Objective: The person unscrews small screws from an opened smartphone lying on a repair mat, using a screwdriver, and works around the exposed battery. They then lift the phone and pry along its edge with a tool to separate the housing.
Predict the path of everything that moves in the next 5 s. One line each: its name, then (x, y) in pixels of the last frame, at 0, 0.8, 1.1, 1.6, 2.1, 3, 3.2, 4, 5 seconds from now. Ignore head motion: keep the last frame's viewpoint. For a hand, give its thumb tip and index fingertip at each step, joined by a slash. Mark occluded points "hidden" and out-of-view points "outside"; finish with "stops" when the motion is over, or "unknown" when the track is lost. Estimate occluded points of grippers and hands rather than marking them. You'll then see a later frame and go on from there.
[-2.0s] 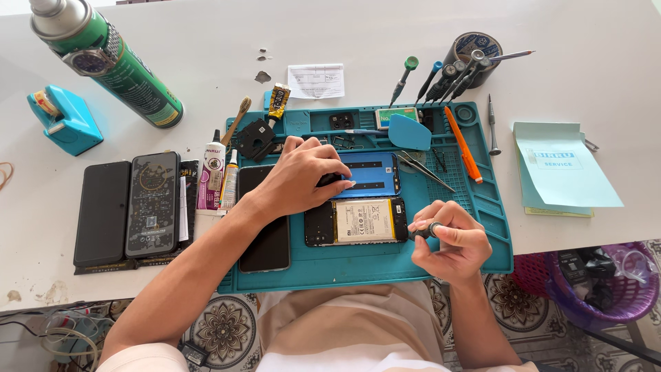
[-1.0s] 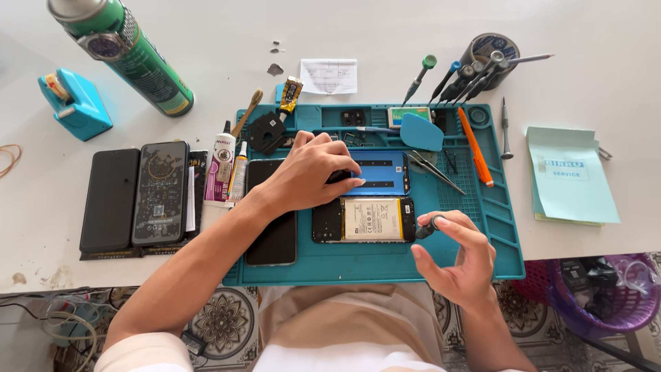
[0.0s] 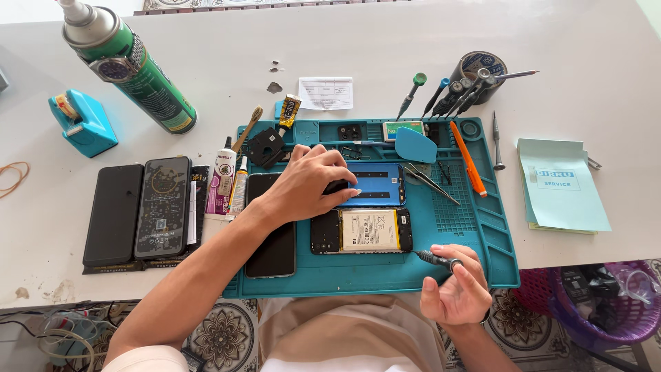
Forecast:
dark grey precision screwdriver: (438, 260) (435, 243) (435, 243) (433, 230) (427, 225) (430, 221) (433, 220) (426, 224) (423, 225)
left hand: (355, 195)/(351, 187) (349, 160)/(334, 127) (350, 156)/(335, 125) (343, 152)/(331, 122) (344, 154)/(331, 122) (342, 160)/(327, 125) stops
right hand: (429, 276)/(464, 265) (424, 257)/(456, 239) (425, 253)/(454, 238) (424, 240)/(454, 221) (415, 233)/(441, 214) (418, 227)/(444, 211) (425, 226)/(451, 207) (420, 228)/(444, 210) (413, 231)/(438, 210)

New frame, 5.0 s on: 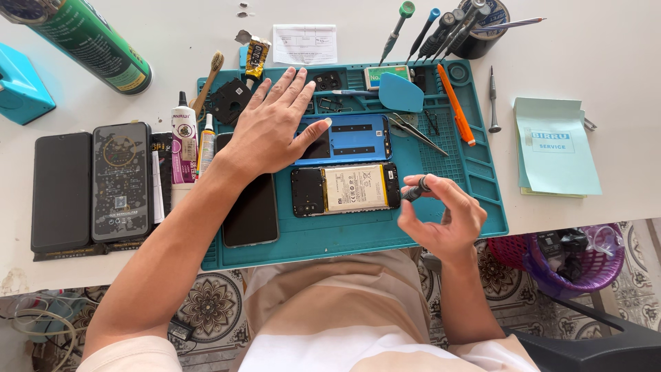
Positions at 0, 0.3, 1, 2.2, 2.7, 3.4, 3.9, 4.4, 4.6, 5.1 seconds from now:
dark grey precision screwdriver: (414, 191) (419, 189) (424, 192) (431, 193) (427, 182) (435, 180) (448, 175) (420, 116) (359, 85) (312, 90)
left hand: (326, 126)/(309, 82) (326, 126)/(309, 81) (327, 126)/(309, 82) (326, 127)/(309, 82) (354, 179)/(354, 137) (355, 155)/(353, 155) (339, 132)/(334, 130) (329, 128)/(324, 121) (310, 106)/(309, 102) (284, 86)/(289, 83)
right hand: (403, 197)/(431, 175) (411, 194)/(436, 172) (414, 191)/(441, 179) (430, 187)/(461, 181) (445, 187)/(473, 188) (456, 181)/(487, 181) (463, 184)/(479, 171) (389, 113)/(397, 135) (333, 99)/(346, 108) (316, 109)/(312, 75)

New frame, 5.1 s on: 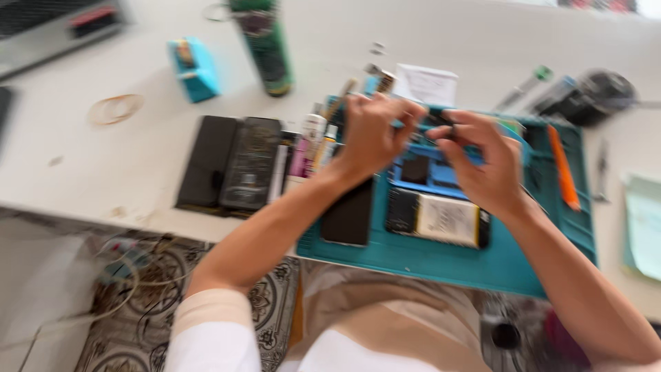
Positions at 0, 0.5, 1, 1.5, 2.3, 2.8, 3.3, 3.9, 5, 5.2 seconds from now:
dark grey precision screwdriver: (446, 126) (415, 169) (420, 169) (419, 166) (408, 176) (403, 172) (410, 167) (412, 169) (408, 171) (413, 167)
left hand: (416, 117)/(421, 116) (418, 112)/(412, 116) (421, 114)/(412, 121) (423, 118)/(413, 125) (423, 116)/(413, 125) (424, 119)/(413, 127) (425, 121)/(413, 129) stops
right hand: (442, 143)/(453, 114) (410, 176)/(420, 158) (410, 178)/(422, 151) (409, 175)/(418, 146) (391, 183)/(405, 158) (398, 185)/(398, 157) (403, 182)/(403, 152) (396, 174)/(415, 157) (400, 186)/(407, 156) (401, 179)/(416, 153)

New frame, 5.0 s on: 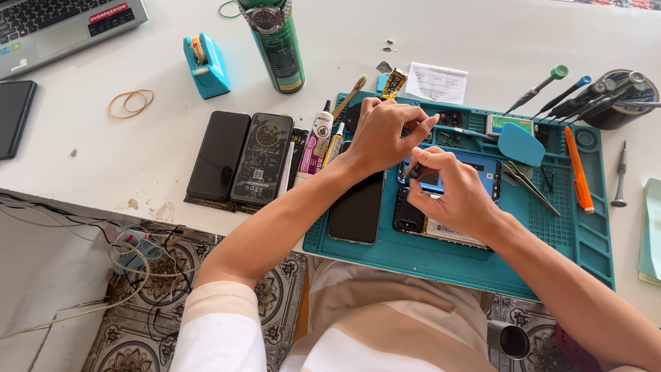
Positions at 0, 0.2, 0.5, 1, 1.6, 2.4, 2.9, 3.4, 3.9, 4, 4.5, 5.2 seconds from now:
right hand: (408, 185)/(415, 156) (409, 179)/(424, 153) (406, 185)/(408, 156) (399, 183)/(413, 156) (409, 183)/(423, 157) (405, 190)/(415, 160) (407, 194)/(414, 161) (407, 195)/(413, 156) (416, 193)/(414, 158) (417, 193)/(414, 161) (413, 202)/(405, 172) (411, 197)/(411, 158)

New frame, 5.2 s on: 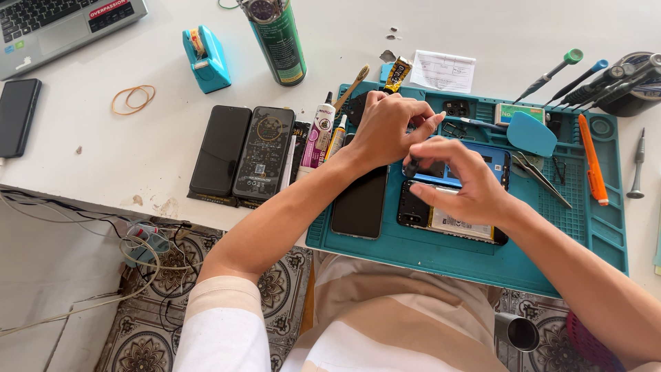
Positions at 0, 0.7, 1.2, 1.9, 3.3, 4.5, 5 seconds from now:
dark grey precision screwdriver: (412, 167) (416, 174) (418, 163) (426, 158) (483, 117) (457, 158) (450, 165)
left hand: (443, 121)/(428, 130) (443, 121)/(428, 129) (442, 123)/(428, 130) (442, 123)/(428, 130) (447, 165)/(443, 163) (441, 158)/(441, 154) (441, 158)/(440, 153)
right hand: (414, 189)/(414, 149) (418, 188)/(434, 167) (414, 178)/(423, 149) (424, 171)/(433, 142) (476, 122)/(506, 98) (436, 167)/(460, 144) (431, 176)/(450, 157)

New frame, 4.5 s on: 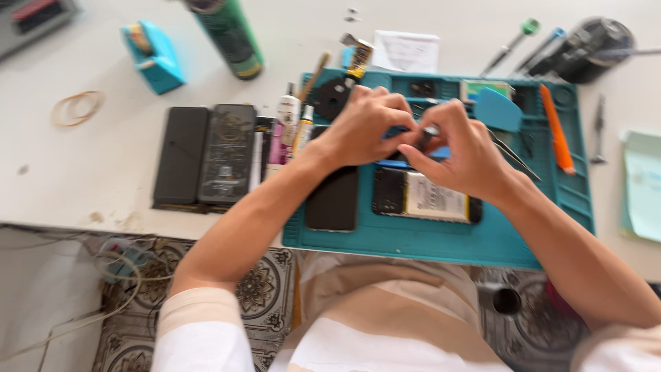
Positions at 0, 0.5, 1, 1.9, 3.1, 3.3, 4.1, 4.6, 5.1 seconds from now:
dark grey precision screwdriver: (424, 139) (419, 146) (416, 152) (421, 148) (426, 146) (443, 126) (457, 113) (419, 163) (419, 164)
right hand: (405, 151)/(426, 125) (401, 160)/(418, 139) (406, 169)/(412, 146) (407, 161)/(421, 139) (410, 157)/(431, 137) (423, 135)/(443, 115) (439, 120)/(462, 103) (408, 172)/(418, 154) (405, 170)/(416, 158)

